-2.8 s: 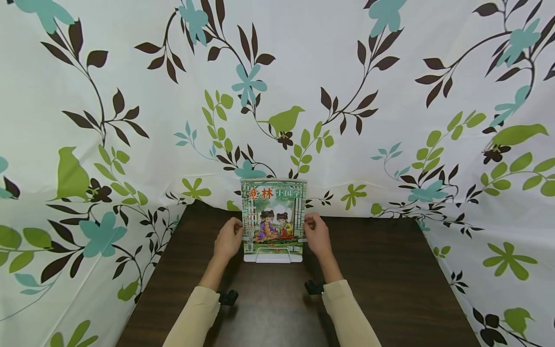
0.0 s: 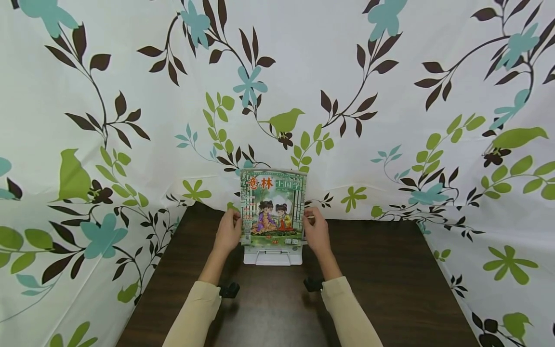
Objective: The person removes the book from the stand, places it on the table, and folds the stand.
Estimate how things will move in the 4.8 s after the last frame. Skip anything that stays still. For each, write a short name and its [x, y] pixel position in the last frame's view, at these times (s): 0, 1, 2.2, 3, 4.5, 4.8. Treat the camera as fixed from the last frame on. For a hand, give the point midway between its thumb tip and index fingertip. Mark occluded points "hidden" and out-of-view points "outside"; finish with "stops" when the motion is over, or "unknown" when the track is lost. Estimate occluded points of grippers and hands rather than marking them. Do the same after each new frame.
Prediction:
green illustrated book: [273, 208] [276, 204] [282, 199] [295, 196] [336, 206] [344, 210]
left hand: [236, 220] [237, 215] [243, 208] [254, 205] [295, 210] [304, 213]
right hand: [301, 216] [304, 213] [310, 209] [322, 210] [366, 225] [375, 228]

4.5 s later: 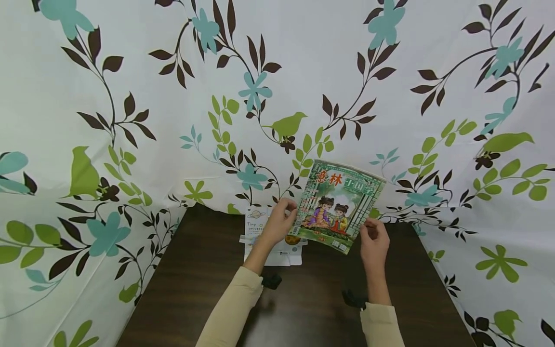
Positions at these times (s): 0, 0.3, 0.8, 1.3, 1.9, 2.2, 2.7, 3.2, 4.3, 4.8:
green illustrated book: [336, 206] [344, 210] [350, 216] [354, 222] [356, 234] [355, 236] [354, 244] [352, 250] [351, 261] [352, 262]
left hand: [296, 211] [305, 213] [313, 217] [319, 222] [324, 231] [324, 235] [326, 242] [325, 245] stops
right hand: [365, 224] [373, 227] [380, 233] [384, 241] [385, 251] [385, 254] [383, 258] [382, 261] [376, 266] [378, 267]

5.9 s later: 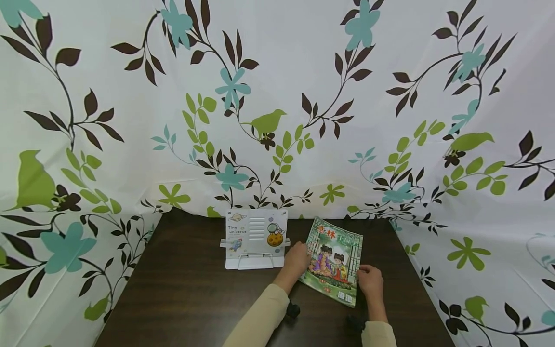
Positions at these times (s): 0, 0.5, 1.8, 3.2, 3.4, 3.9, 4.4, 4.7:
left hand: [307, 258] [304, 262] [298, 233] [238, 210] stops
right hand: [361, 273] [360, 274] [347, 262] [278, 264] [275, 264] [268, 266] [266, 270] [264, 272]

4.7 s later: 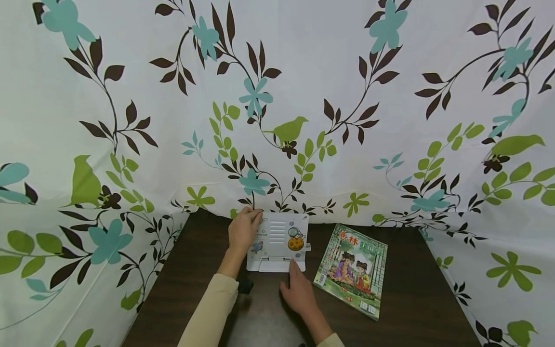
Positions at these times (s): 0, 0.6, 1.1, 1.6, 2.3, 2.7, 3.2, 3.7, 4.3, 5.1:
left hand: [259, 215] [259, 215] [254, 217] [253, 218] [251, 222] [250, 225] [249, 228] [248, 232] [249, 236] [253, 243]
right hand: [284, 276] [283, 277] [284, 275] [286, 269] [286, 265] [288, 263] [287, 261] [288, 260] [289, 256] [290, 252]

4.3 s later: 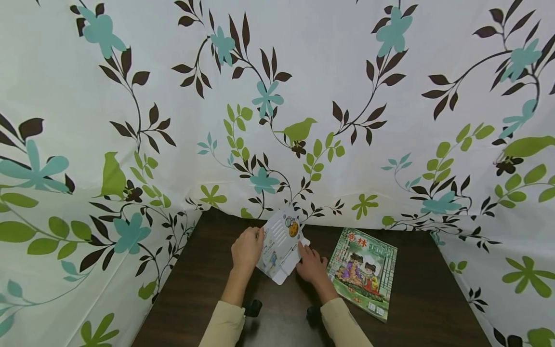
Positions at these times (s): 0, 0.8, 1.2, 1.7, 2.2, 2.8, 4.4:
left hand: [259, 233] [263, 240] [264, 245] [265, 247] [269, 250] stops

